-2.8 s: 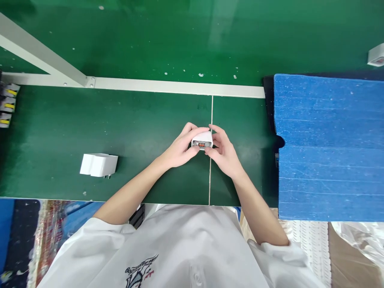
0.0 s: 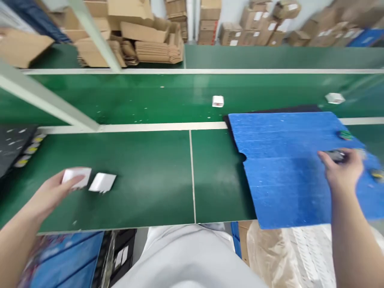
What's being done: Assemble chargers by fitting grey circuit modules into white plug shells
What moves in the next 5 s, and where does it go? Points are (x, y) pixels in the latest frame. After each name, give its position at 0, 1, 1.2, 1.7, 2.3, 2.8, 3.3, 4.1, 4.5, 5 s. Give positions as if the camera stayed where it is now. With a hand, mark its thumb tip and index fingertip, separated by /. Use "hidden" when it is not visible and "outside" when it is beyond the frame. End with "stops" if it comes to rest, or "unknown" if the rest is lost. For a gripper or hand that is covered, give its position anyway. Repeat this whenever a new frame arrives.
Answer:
white charger shell: hidden (177, 161) (177, 163) (177, 163) (178, 163) (181, 164) (182, 164) (186, 162) (188, 162) (189, 158)
grey circuit module: (337, 156) (183, 158) (182, 160) (183, 159) (184, 159) (185, 158) (178, 164) (181, 164) (182, 163) (181, 160)
right hand: (317, 149)/(331, 155) (179, 161)/(181, 157) (178, 162)/(182, 159) (179, 160)/(183, 159) (179, 160)/(183, 159) (179, 158)/(185, 158) (178, 160)/(181, 156) (182, 166)/(179, 152) (183, 165)/(182, 154) (178, 161)/(179, 150)

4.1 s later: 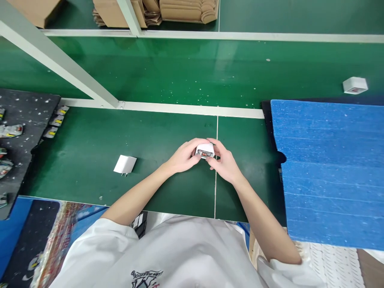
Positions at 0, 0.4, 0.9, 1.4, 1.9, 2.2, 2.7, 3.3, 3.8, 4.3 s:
white charger shell: (205, 150) (206, 150) (208, 146) (199, 115) (333, 82) stops
white charger shell: (125, 164) (125, 164) (125, 164) (125, 164) (127, 161) (167, 150) (184, 146) (201, 140) (198, 145) (202, 147)
grey circuit module: hidden hidden hidden hidden hidden outside outside (246, 147) (210, 148) (212, 149)
left hand: (200, 152)/(210, 144) (200, 152)/(211, 144) (204, 152)/(211, 140) (184, 137)/(177, 115) (133, 163)/(123, 156) (170, 153)/(161, 148) (186, 148)/(177, 141) (201, 145)/(202, 128) (203, 152)/(203, 136) (205, 153)/(207, 139)
right hand: (207, 158)/(203, 140) (207, 157)/(205, 143) (203, 152)/(203, 138) (194, 118)/(199, 109) (230, 95)/(237, 79) outside outside (235, 152)/(238, 136) (205, 154)/(207, 145) (206, 154)/(209, 147)

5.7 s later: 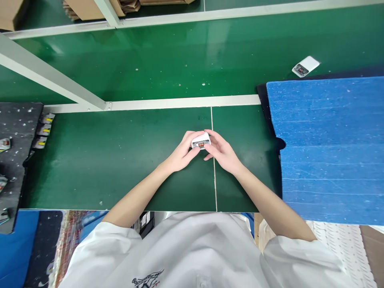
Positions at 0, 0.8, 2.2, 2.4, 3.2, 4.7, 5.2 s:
white charger shell: (201, 141) (203, 142) outside stops
row of white plug shells: hidden hidden hidden hidden (371, 258) (336, 230) (334, 233)
row of white plug shells: hidden hidden hidden hidden outside (341, 256) (342, 261)
left hand: (199, 148)/(206, 133) (201, 147)/(207, 135) (235, 176)/(228, 173) (343, 283)/(327, 271) (361, 259)/(359, 271) (326, 220)/(324, 203) (337, 230)/(335, 214)

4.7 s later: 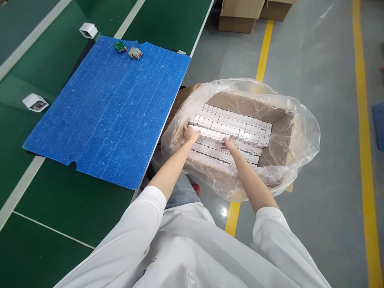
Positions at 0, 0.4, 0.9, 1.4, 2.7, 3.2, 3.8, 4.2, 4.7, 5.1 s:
row of white plug shells: (201, 131) (200, 136) (198, 131) (197, 130) (198, 147) outside outside stops
left hand: (199, 131)/(190, 125) (200, 131)/(193, 126) (198, 131)/(192, 126) (208, 131)/(193, 125) (209, 160)/(201, 141) outside outside (189, 177)/(195, 171) (209, 155)/(208, 147) (215, 140)/(213, 135)

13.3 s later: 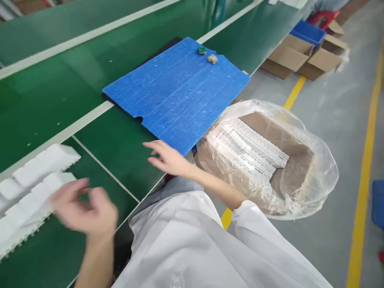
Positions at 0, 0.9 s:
left hand: (130, 180)/(120, 170) (231, 132)/(230, 125)
right hand: (149, 160)/(139, 148) (243, 146)/(244, 147)

